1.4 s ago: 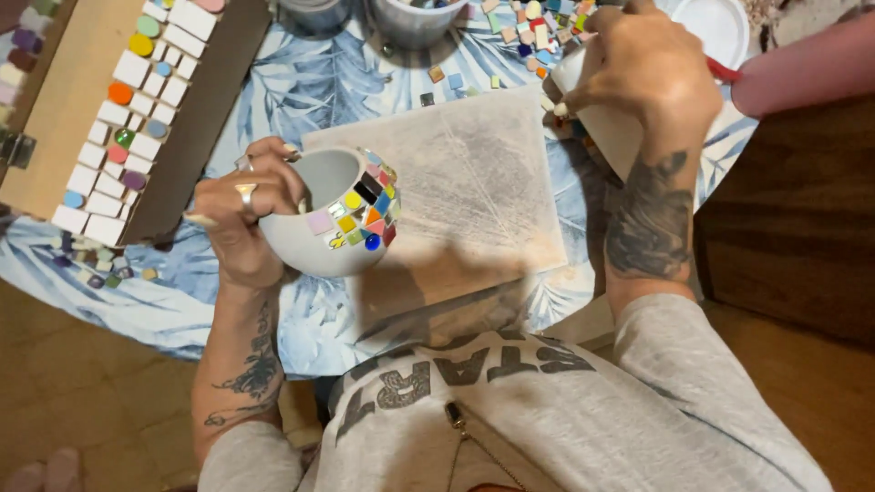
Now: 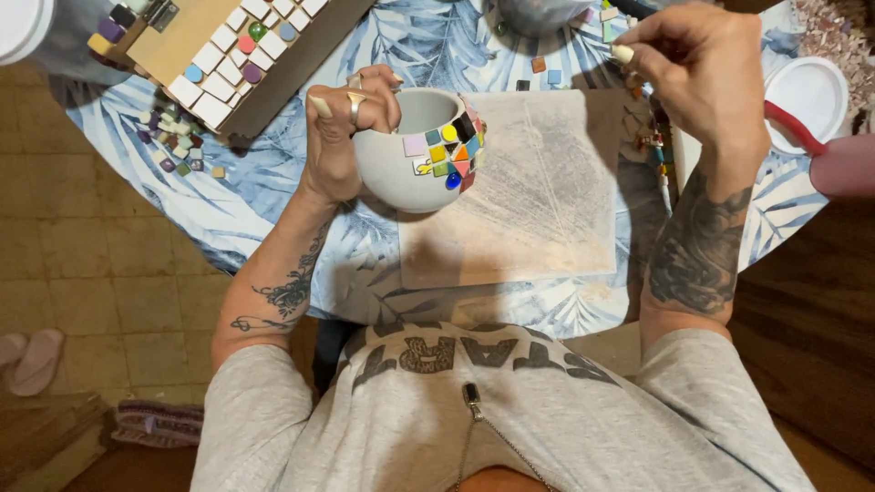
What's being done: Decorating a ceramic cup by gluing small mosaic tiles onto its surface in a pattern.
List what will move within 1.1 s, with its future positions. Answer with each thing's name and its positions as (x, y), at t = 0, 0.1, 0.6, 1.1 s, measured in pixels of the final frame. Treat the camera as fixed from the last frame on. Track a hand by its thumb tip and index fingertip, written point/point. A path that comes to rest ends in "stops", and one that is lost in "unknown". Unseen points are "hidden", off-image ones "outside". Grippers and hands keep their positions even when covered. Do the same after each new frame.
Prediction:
left hand: (317, 102)/(385, 156) (303, 106)/(374, 163) (296, 103)/(370, 162) (324, 112)/(378, 165)
right hand: (623, 40)/(621, 40) (621, 31)/(625, 33) (549, 96)/(549, 66) (722, 47)/(736, 27)

